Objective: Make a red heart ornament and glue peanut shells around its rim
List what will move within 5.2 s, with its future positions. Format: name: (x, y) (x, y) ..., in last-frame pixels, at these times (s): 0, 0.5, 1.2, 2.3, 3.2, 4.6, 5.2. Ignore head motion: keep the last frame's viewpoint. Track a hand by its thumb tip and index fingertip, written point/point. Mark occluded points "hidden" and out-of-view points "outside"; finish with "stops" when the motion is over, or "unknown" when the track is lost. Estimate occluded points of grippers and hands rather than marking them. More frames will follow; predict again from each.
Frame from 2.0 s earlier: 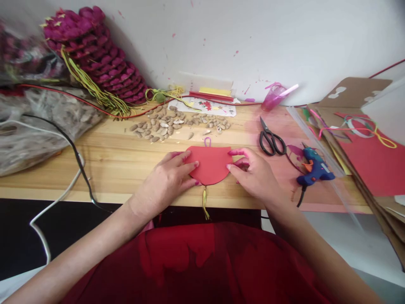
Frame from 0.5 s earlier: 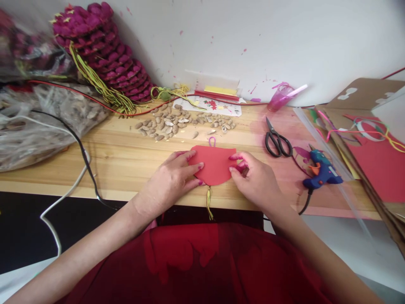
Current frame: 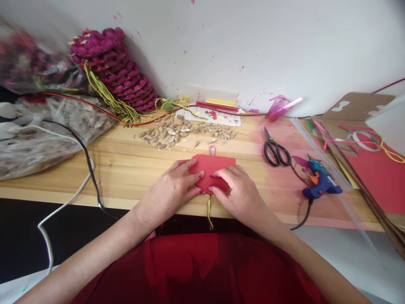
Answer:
left hand: (202, 189)/(203, 175) (186, 169)/(189, 167) (192, 169)/(197, 169) (194, 168)/(195, 169) (194, 174)/(200, 176) (184, 188)/(200, 185) (193, 185)/(205, 184)
right hand: (214, 184)/(213, 180) (210, 185)/(211, 177) (211, 185)/(212, 177) (211, 186)/(210, 177) (223, 181)/(222, 176) (217, 191)/(207, 186) (222, 193)/(213, 186)

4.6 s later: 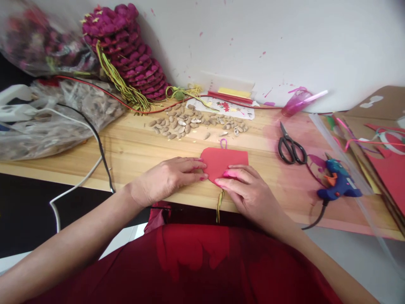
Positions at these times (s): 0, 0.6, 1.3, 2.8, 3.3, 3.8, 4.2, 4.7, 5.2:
left hand: (194, 180)/(210, 178) (203, 178)/(214, 177) (199, 180)/(212, 176) (204, 147)/(203, 150) (204, 147)/(202, 150) (197, 147)/(205, 147) (212, 173)/(219, 162) (206, 158)/(212, 149) (206, 147)/(207, 147)

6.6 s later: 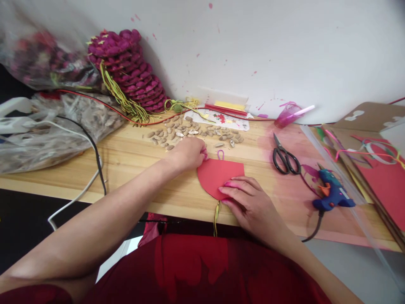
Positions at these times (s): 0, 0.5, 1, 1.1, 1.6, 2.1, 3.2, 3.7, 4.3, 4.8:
left hand: (202, 156)/(203, 158) (202, 155)/(203, 158) (203, 154)/(202, 157) (203, 154)/(202, 157) (203, 154)/(202, 157) (214, 168)/(217, 172) (213, 193)/(217, 195) (212, 192)/(223, 182) (211, 192)/(226, 183) (212, 192)/(227, 183)
right hand: (225, 199)/(220, 191) (225, 199)/(219, 191) (224, 199)/(218, 191) (224, 199)/(218, 192) (224, 199)/(217, 192) (223, 199)/(216, 192) (233, 206)/(225, 202) (239, 200)/(234, 194) (252, 180)/(245, 175) (242, 166)/(242, 169)

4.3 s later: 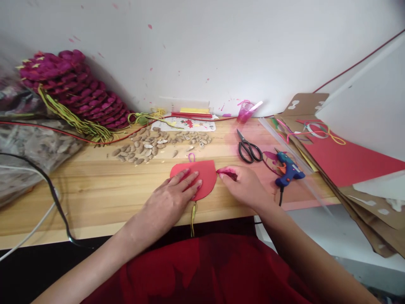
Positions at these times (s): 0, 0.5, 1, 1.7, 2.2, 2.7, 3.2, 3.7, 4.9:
left hand: (188, 195)/(201, 183) (188, 195)/(201, 183) (188, 192)/(200, 179) (190, 195)/(201, 179) (188, 196)/(197, 185) (169, 178)/(172, 176) (167, 185)/(180, 181) (165, 187)/(184, 180) (176, 175)/(190, 164)
right hand: (222, 175)/(216, 172) (213, 164)/(214, 166) (213, 162)/(214, 168) (214, 162)/(214, 164) (188, 196)/(182, 174) (186, 202)/(183, 179) (184, 205)/(182, 180) stops

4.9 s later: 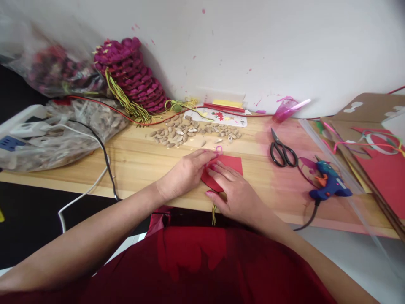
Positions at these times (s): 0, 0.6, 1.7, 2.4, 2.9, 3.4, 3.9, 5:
red paper cutout: (223, 169) (226, 170) (226, 173) (218, 166) (217, 163) (214, 164) (218, 163) (213, 162)
blue hot glue gun: (331, 182) (331, 182) (331, 182) hidden hidden (402, 193) (331, 182) (257, 171)
left hand: (205, 164)/(220, 156) (215, 177)/(224, 172) (210, 177)/(229, 161) (217, 180)/(228, 172) (217, 179)/(227, 172) (214, 180)/(225, 172) (207, 177)/(223, 171) (208, 176)/(216, 172)
right hand: (208, 194)/(207, 172) (220, 205)/(214, 185) (250, 169)/(242, 167) unknown

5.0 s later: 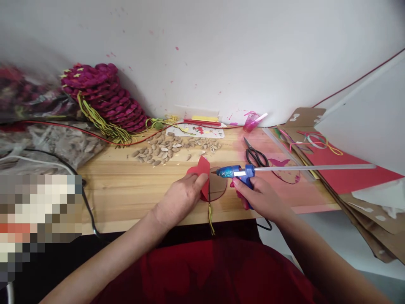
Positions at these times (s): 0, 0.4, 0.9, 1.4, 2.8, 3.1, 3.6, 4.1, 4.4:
blue hot glue gun: (239, 175) (237, 171) (235, 170) (234, 170) (235, 171) (235, 172) (236, 178) (238, 181) (239, 183)
right hand: (232, 178)/(242, 195) (231, 177)/(237, 193) (231, 176)/(236, 191) (230, 176)/(236, 190) (230, 177)/(233, 187) (230, 179)/(233, 188) (232, 184)/(242, 201) (233, 188)/(243, 202) (234, 190)/(247, 205)

